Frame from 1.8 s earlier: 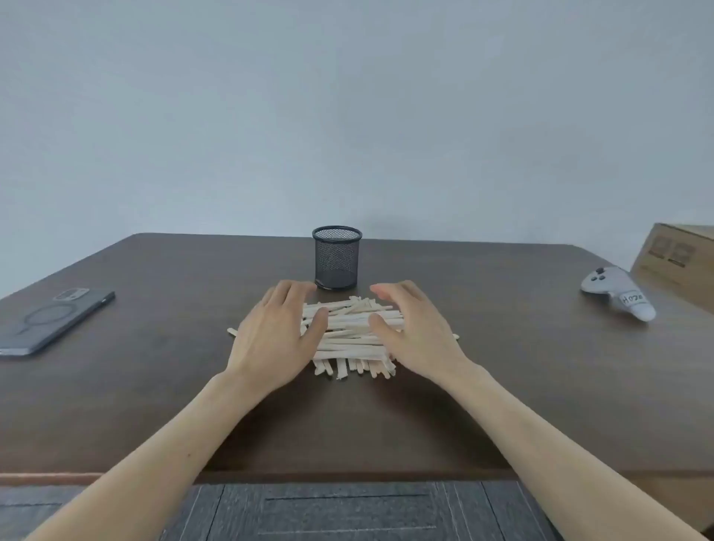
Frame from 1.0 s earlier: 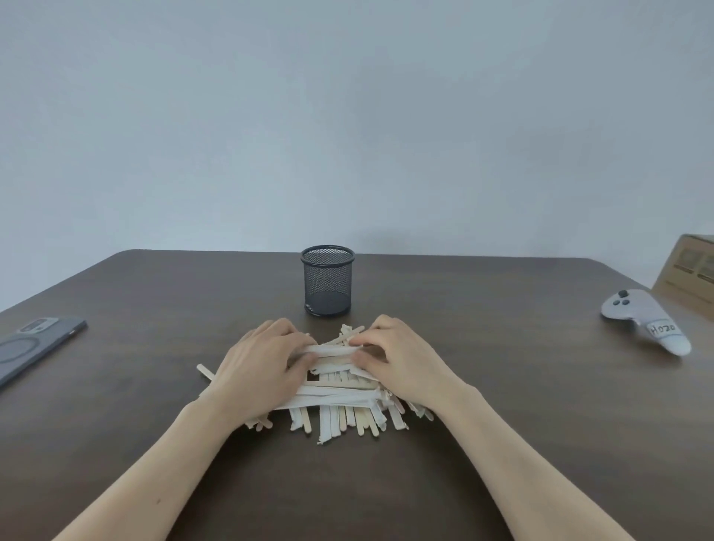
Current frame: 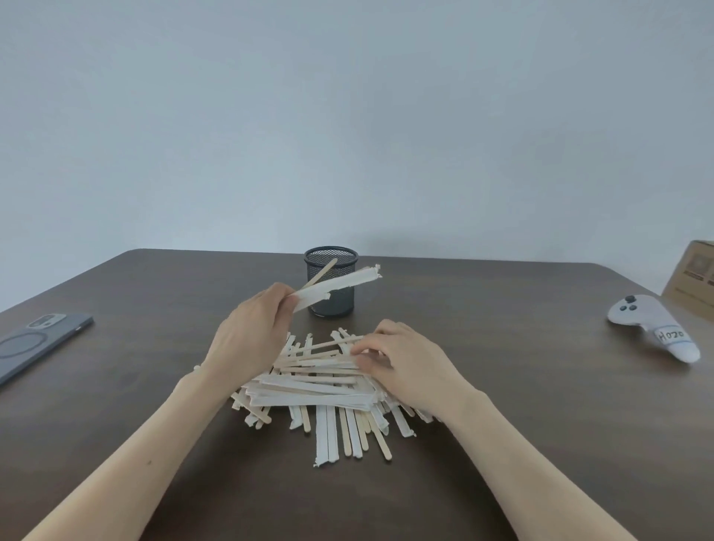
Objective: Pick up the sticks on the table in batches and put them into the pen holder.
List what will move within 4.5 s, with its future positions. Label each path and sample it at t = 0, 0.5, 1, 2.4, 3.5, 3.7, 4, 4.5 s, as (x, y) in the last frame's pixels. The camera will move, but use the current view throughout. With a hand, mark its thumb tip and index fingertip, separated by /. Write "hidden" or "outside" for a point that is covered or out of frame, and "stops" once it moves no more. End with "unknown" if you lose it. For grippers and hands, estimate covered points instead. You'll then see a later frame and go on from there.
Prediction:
small bunch of mostly wrapped sticks: (310, 296) (280, 260) (265, 252) (271, 322) (317, 241) (311, 264) stops
thin bunch of wrapped and bare sticks: (374, 357) (364, 303) (402, 274) (386, 311) (352, 245) (343, 259) (335, 269) (335, 269)
thick bunch of wrapped and bare sticks: hidden hidden hidden hidden hidden hidden (310, 387) (302, 368)
left hand: (288, 293)/(290, 310) (294, 267)/(272, 302) (278, 276)/(291, 299) (278, 279)/(291, 323) (319, 204)/(308, 248) (319, 214)/(306, 247) (300, 250)/(287, 262) (320, 373)/(319, 355)
right hand: (356, 352)/(350, 348) (376, 309)/(374, 316) (385, 265)/(396, 298) (384, 258)/(372, 301) (353, 206)/(354, 242) (349, 222)/(354, 249) (348, 283)/(359, 280) (338, 344)/(344, 344)

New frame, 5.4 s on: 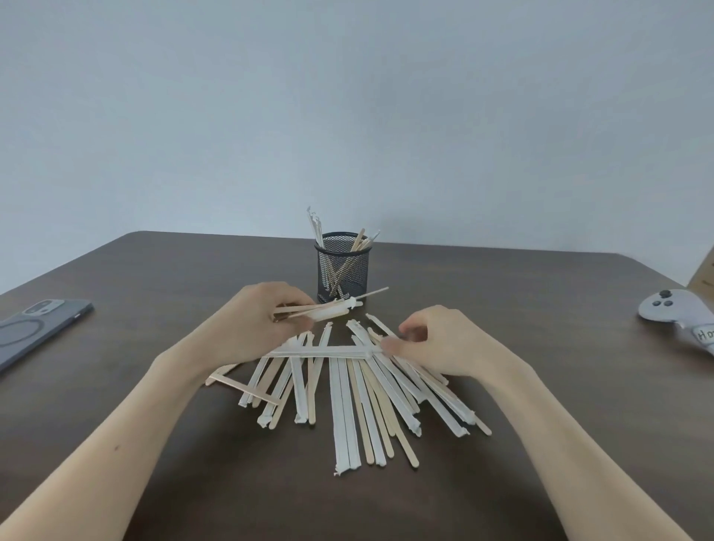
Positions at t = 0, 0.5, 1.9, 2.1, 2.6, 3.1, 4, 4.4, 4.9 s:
thick bunch of wrapped and bare sticks: (303, 312) (306, 304) (290, 312) (281, 307) (293, 312) (294, 243) (327, 228) (330, 251) (330, 251)
bunch of white wrapped sticks: (418, 373) (398, 350) (400, 289) (415, 279) (405, 313) (406, 234) (363, 227) (355, 251) (355, 251)
left hand: (312, 319)/(318, 316) (312, 302)/(321, 309) (317, 262)/(307, 285) (291, 233)/(288, 270) (326, 260)/(306, 321) (305, 202)/(303, 248) (340, 192)/(321, 229) (322, 189)/(321, 214) (334, 341)/(289, 294)
right hand: (378, 342)/(401, 347) (391, 337)/(397, 333) (379, 267)/(389, 293) (398, 248)/(401, 276) (380, 266)/(396, 309) (407, 196)/(398, 239) (353, 196)/(367, 224) (360, 194)/(352, 224) (364, 298)/(386, 289)

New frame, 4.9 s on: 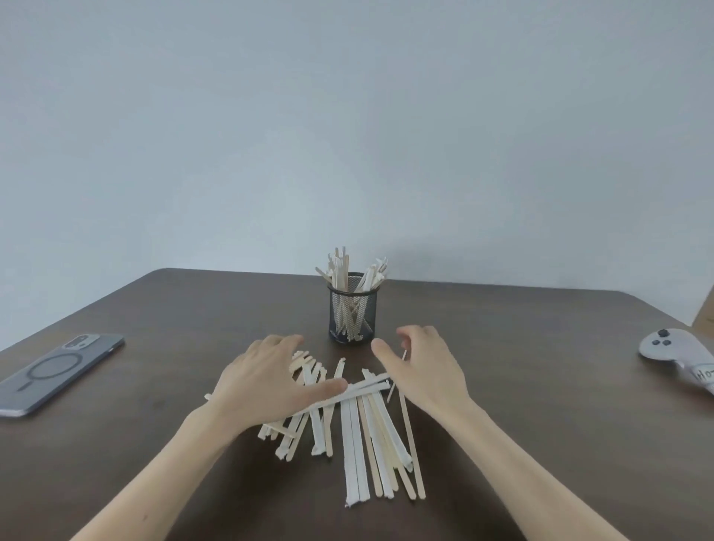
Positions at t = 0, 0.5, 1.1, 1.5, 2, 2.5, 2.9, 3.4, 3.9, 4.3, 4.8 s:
bunch of wooden and wrapped sticks: (298, 409) (301, 391) (303, 368) (307, 343) (314, 314) (302, 316) (312, 362) (317, 365) (314, 368) (306, 323) (329, 233)
bunch of wooden and wrapped sticks: (376, 435) (382, 424) (395, 406) (417, 385) (414, 356) (409, 341) (406, 358) (405, 364) (412, 374) (394, 304) (387, 226)
single flat wooden stick: (254, 418) (220, 413) (196, 416) stops
left hand: (347, 379)/(305, 332) (337, 385)/(304, 356) (326, 368)/(317, 379) (309, 342)/(308, 352) (319, 312)/(319, 338) (320, 298)/(308, 336) (327, 309)/(324, 351) (338, 313)/(323, 353) (326, 323)/(322, 373) (316, 284)/(291, 321) (331, 210)/(334, 237)
right hand: (374, 337)/(394, 328) (355, 401)/(381, 369) (380, 379)/(398, 391) (416, 354)/(418, 373) (415, 337)/(400, 343) (393, 313)/(410, 350) (390, 326)/(389, 342) (393, 317)/(397, 362) (407, 316)/(400, 359) (420, 251)/(405, 294) (397, 184)/(383, 217)

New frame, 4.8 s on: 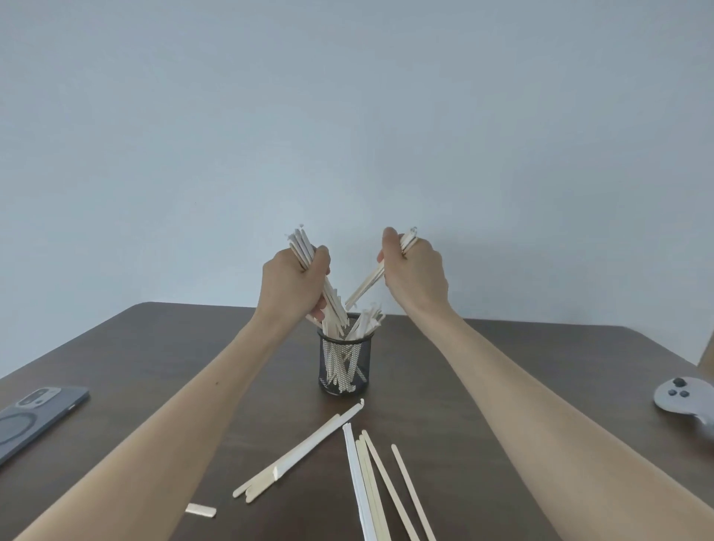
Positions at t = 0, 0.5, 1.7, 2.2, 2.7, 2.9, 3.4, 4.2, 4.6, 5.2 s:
bunch of wooden and wrapped sticks: (319, 278) (323, 278) (326, 324) (326, 324) (326, 324) hidden hidden hidden hidden hidden
bunch of wooden and wrapped sticks: (382, 269) (371, 303) (368, 323) (368, 323) (368, 323) hidden hidden hidden hidden hidden
few wooden sticks with one wrapped stick: (299, 452) (299, 452) (299, 452) (305, 448) (304, 444) (308, 446) (317, 441) (323, 409) (315, 394) (298, 409)
few wooden sticks with one wrapped stick: (370, 487) (370, 487) (370, 487) (391, 476) (397, 468) (406, 468) (403, 441) (407, 440) (415, 402) (404, 398)
left hand: (321, 253)/(325, 282) (324, 245)/(318, 283) (306, 368)/(289, 377) (300, 444)/(298, 440) (310, 436)/(296, 442) (311, 434)/(300, 437) (320, 432)/(312, 438) (318, 411)/(319, 415) (327, 397)/(312, 437) (326, 382)/(304, 435)
right hand: (392, 226)/(377, 260) (373, 265)/(368, 295) (363, 403)/(400, 412) (373, 474)/(392, 450) (377, 467)/(403, 455) (397, 460)/(409, 451) (398, 447)/(390, 419) (390, 446)/(400, 418) (396, 387)/(408, 405) (386, 376)/(377, 408)

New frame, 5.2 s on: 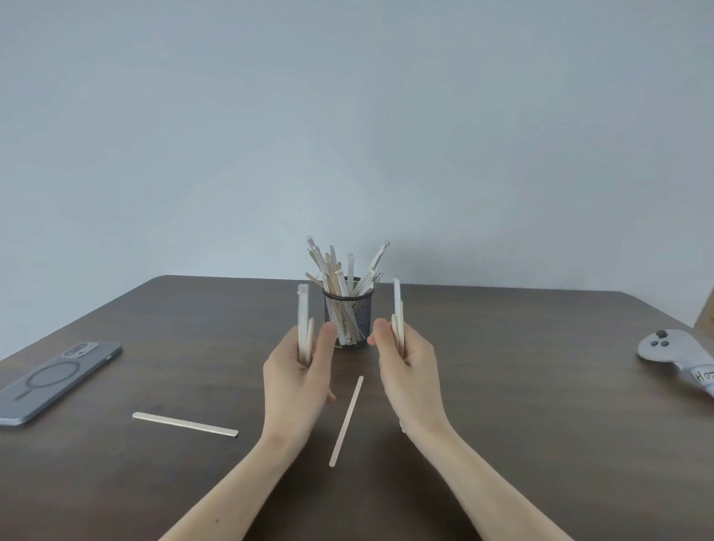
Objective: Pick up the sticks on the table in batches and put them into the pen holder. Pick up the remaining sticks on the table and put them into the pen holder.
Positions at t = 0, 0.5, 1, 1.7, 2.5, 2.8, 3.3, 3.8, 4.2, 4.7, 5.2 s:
few wooden sticks with one wrapped stick: (305, 346) (316, 381) (322, 249) (335, 244) (338, 261) hidden hidden hidden hidden hidden hidden
few wooden sticks with one wrapped stick: (400, 346) (395, 362) (383, 244) (370, 258) (367, 263) hidden hidden hidden hidden hidden hidden
single flat wooden stick: (185, 424) (185, 424) (185, 424) (185, 424) (185, 424) (185, 424) (185, 424) (185, 424) (185, 424) (255, 422) (273, 425)
left hand: (328, 325)/(311, 368) (330, 327)/(318, 379) (333, 214)/(307, 250) (352, 222)/(319, 245) (349, 231)/(323, 258) (347, 230)/(330, 230) (333, 222)/(336, 236) (281, 269)/(289, 285) (222, 408)/(250, 377) (255, 414)/(269, 403) (282, 408)/(281, 411)
right hand: (382, 320)/(374, 348) (386, 323)/(380, 360) (380, 206)/(375, 243) (362, 233)/(367, 256) (359, 234)/(362, 264) (359, 233)/(364, 233) (378, 241)/(372, 247) (401, 284)/(397, 273) (379, 379)/(381, 368) (339, 407)/(357, 384) (383, 409)/(390, 410)

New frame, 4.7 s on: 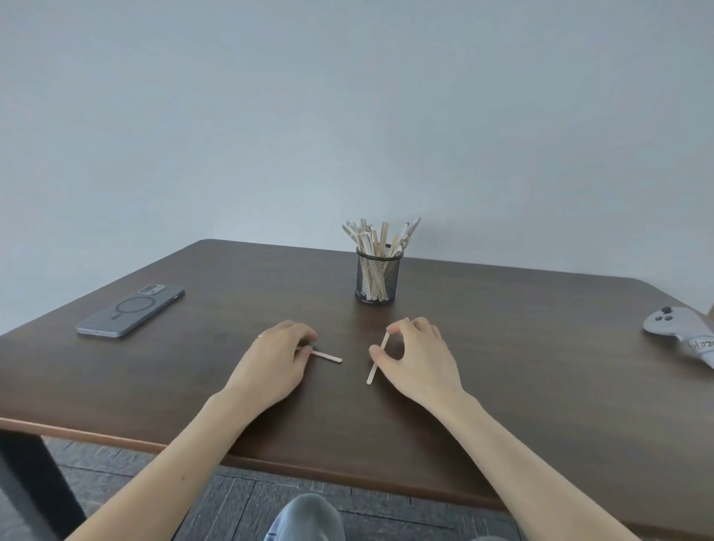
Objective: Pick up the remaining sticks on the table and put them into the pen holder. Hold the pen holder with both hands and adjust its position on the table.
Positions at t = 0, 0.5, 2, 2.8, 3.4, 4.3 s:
black mesh pen holder: (377, 276) (377, 276) (377, 276) (377, 276) (377, 276) (393, 301)
single flat wooden stick: (303, 350) (319, 352) (371, 211) (371, 239) hidden hidden
pair of flat wooden sticks: (395, 357) (405, 351) (423, 210) (398, 237) hidden hidden
left hand: (303, 344)/(314, 338) (327, 340)/(325, 344) (365, 197)/(370, 205) (367, 205)/(371, 209) (377, 290)/(350, 263) (401, 316)/(388, 288)
right hand: (374, 343)/(388, 329) (411, 347)/(417, 347) (419, 206)/(409, 222) (396, 210)/(400, 228) (406, 282)/(398, 264) (407, 254)/(407, 252)

